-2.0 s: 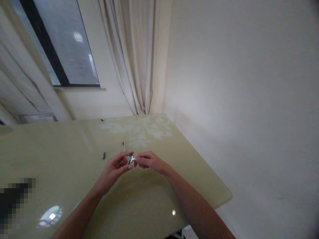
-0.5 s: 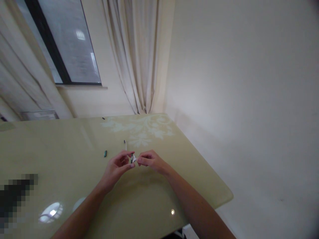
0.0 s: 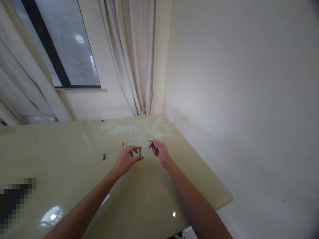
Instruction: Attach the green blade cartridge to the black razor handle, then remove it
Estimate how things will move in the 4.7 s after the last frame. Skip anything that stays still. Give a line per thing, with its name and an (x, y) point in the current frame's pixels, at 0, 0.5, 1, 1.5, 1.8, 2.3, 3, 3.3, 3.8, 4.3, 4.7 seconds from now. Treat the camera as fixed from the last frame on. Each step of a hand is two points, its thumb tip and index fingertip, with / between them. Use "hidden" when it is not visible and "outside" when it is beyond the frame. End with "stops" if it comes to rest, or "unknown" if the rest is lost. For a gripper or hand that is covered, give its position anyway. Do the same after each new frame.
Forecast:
black and silver razor handle: (155, 147) (168, 143) (166, 145) (158, 151) (152, 153) (144, 157) (144, 159) (144, 159) (142, 159) (141, 163) (144, 156)
green blade cartridge: (140, 152) (159, 144) stops
green blade cartridge: (104, 157) (104, 157) (104, 157) (104, 157) (104, 156) (136, 161) (134, 159) (134, 158) (132, 158) (129, 155) (127, 153)
left hand: (143, 156)/(142, 149) (161, 149)/(159, 143) (152, 151)/(152, 145) (104, 159)/(101, 153) (107, 157)/(106, 154) (138, 165)/(135, 157) (136, 165)/(134, 156) (136, 164)/(135, 155) (130, 158)/(134, 165) (132, 162)/(134, 163) (128, 159)/(129, 152)
right hand: (153, 140)/(150, 148) (169, 134)/(165, 140) (166, 135)/(162, 141) (155, 141)/(152, 149) (148, 144)/(147, 153) (134, 157)/(133, 162) (134, 157)/(134, 163) (135, 157)/(134, 162) (133, 160)/(136, 163) (134, 164)/(132, 163) (136, 156)/(136, 155)

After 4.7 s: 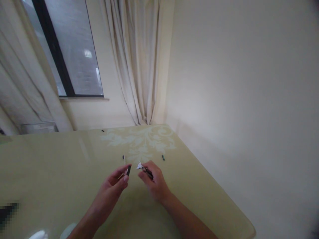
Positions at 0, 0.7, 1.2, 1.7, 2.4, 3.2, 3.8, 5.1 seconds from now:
black and silver razor handle: (147, 172) (143, 173) (144, 175) stops
green blade cartridge: (129, 171) (135, 178) hidden hidden (131, 177) stops
left hand: (128, 175)/(130, 167) (136, 183)/(136, 170) (137, 182)/(137, 172) (136, 181)/(136, 171) (134, 183)/(132, 171) stops
right hand: (138, 173)/(137, 171) (136, 175)/(136, 181) (134, 178)/(139, 184) (134, 177)/(137, 185) (140, 179)/(135, 185) (140, 180)/(135, 182) stops

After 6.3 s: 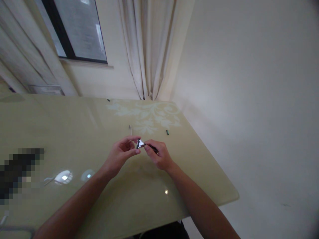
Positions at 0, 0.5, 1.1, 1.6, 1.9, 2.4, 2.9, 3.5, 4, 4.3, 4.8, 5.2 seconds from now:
black and silver razor handle: (150, 146) (150, 147) (150, 148) (149, 145) (150, 146) (149, 145) (166, 128) (175, 132) stops
green blade cartridge: (167, 132) (167, 132) (167, 132) (167, 132) (167, 132) (167, 132) (167, 132) (167, 132) (167, 132) (166, 131) (164, 130) (141, 141)
green blade cartridge: (138, 144) (138, 146) (138, 146) (138, 143) (137, 144) (137, 144) (159, 122) (171, 127) stops
white toothbrush: (131, 132) (131, 132) (131, 132) (131, 132) (131, 132) (131, 132) (131, 132) (134, 135) (143, 129) (179, 127) (196, 120) (179, 126)
left hand: (140, 150)/(139, 139) (141, 152)/(139, 141) (142, 152)/(140, 141) (140, 148)/(139, 139) (140, 149)/(139, 140) (139, 148)/(138, 139) (129, 138)/(127, 139) (129, 145)/(125, 152) (136, 141)/(131, 149) (162, 142)/(160, 147) (165, 134)/(163, 130) (144, 142)/(141, 136)
right hand: (145, 147)/(141, 149) (145, 147)/(140, 148) (143, 148)/(139, 149) (143, 146)/(140, 149) (142, 147)/(140, 150) (143, 147)/(140, 148) (164, 129)/(162, 129) (174, 131)/(174, 133) (172, 126)/(167, 132) (165, 126)/(160, 135) (186, 122)/(178, 133) (163, 127)/(157, 134)

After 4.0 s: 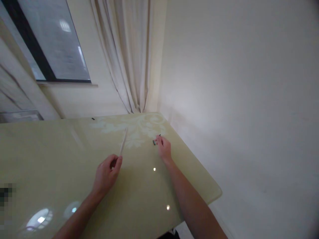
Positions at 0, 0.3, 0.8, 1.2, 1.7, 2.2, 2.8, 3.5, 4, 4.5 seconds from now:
green blade cartridge: (154, 143) (153, 142) (152, 141) (128, 155) (123, 162) (128, 162) (125, 163) (120, 160) stops
white toothbrush: (123, 145) (156, 138) (173, 128) (155, 137) (129, 151) (132, 147) (128, 149) (124, 157) (123, 161) (125, 158)
left hand: (123, 157)/(119, 166) (149, 153)/(148, 158) (154, 144)/(152, 140) (131, 156)/(129, 151) (127, 166)/(124, 157) (127, 167)/(126, 164) (127, 167)/(127, 157) (123, 163)/(122, 154) stops
right hand: (158, 136)/(154, 142) (150, 137)/(146, 146) (169, 130)/(164, 141) (148, 138)/(144, 145) (125, 162)/(125, 166) (130, 160)/(133, 162) (131, 156)/(128, 162) (134, 159)/(133, 166) (131, 160)/(129, 167) (131, 161)/(129, 166)

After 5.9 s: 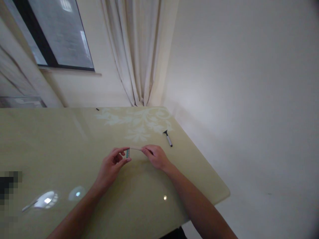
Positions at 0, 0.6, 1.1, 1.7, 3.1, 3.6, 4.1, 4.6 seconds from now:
white toothbrush: (140, 149) (138, 152) (134, 157) (135, 156) (138, 152) (138, 152) (137, 157) (137, 158)

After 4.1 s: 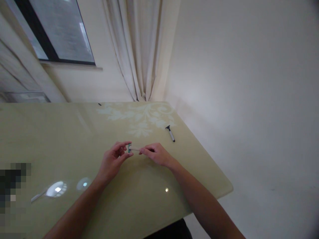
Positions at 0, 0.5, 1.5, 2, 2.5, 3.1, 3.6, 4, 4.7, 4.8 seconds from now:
white toothbrush: (139, 151) (139, 152) (142, 148) (141, 149) (140, 151) (141, 148) (140, 150) (140, 148) (140, 147) (143, 145)

